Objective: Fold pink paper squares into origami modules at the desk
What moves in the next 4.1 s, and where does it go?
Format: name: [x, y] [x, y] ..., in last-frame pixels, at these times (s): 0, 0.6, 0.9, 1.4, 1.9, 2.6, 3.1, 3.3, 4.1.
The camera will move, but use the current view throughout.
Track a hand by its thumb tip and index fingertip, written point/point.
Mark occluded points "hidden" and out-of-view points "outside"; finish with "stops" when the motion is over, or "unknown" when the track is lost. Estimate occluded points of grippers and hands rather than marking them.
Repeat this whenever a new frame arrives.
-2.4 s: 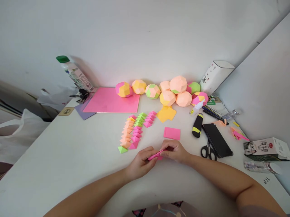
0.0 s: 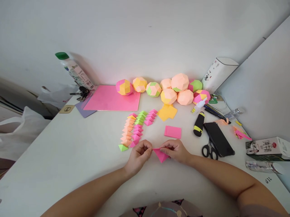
pink origami paper piece: [161, 154] [161, 155] [160, 157] [161, 153] [155, 151] [157, 155] [156, 155] [156, 154] [156, 152]
left hand: [153, 148]/[150, 151] [155, 150]/[153, 153] [157, 153]/[156, 156] [157, 149]/[154, 152] [154, 146]/[151, 142] [159, 154]/[159, 145] [158, 154]/[160, 145] [159, 154]/[159, 145] [158, 152]/[157, 146]
right hand: [161, 149]/[160, 151] [160, 151]/[160, 152] [161, 153]/[161, 154] [164, 147]/[166, 146] [162, 150]/[162, 151] [161, 151]/[159, 149] [161, 151]/[158, 150] [161, 151]/[158, 150] [159, 156]/[156, 150]

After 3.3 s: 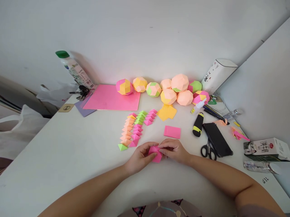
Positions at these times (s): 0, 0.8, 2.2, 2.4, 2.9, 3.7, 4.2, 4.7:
left hand: [158, 154]/[159, 145] [158, 151]/[157, 146] [157, 152]/[150, 160] [156, 152]/[148, 161] [152, 145]/[153, 149] [157, 154]/[153, 147] [156, 154]/[153, 139] [156, 154]/[160, 146]
right hand: [160, 151]/[157, 150] [159, 155]/[155, 149] [160, 153]/[161, 154] [160, 152]/[161, 153] [159, 152]/[159, 152] [161, 150]/[162, 154] [161, 153]/[161, 157] [161, 151]/[159, 149]

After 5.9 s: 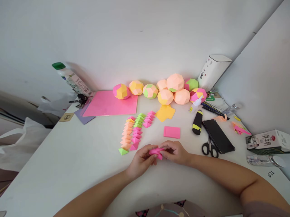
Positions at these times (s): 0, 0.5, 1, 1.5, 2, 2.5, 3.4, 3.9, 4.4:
left hand: [156, 155]/[158, 148] [157, 155]/[157, 148] [157, 154]/[158, 154] [157, 154]/[158, 156] [157, 152]/[157, 157] [155, 150]/[153, 159] [150, 145]/[147, 158] [153, 146]/[154, 157] [154, 147]/[154, 157]

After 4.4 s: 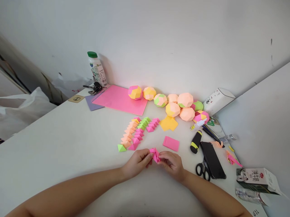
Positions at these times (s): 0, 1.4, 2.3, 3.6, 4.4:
pink origami paper piece: [155, 155] [156, 155] [154, 165] [155, 160] [156, 158]
left hand: [154, 153]/[151, 164] [154, 155]/[150, 157] [156, 156]/[150, 163] [154, 163]/[157, 166] [156, 162]/[158, 159]
right hand: [159, 163]/[158, 159] [161, 157]/[156, 153] [158, 168]/[152, 166] [156, 159]/[158, 162] [157, 157]/[159, 159]

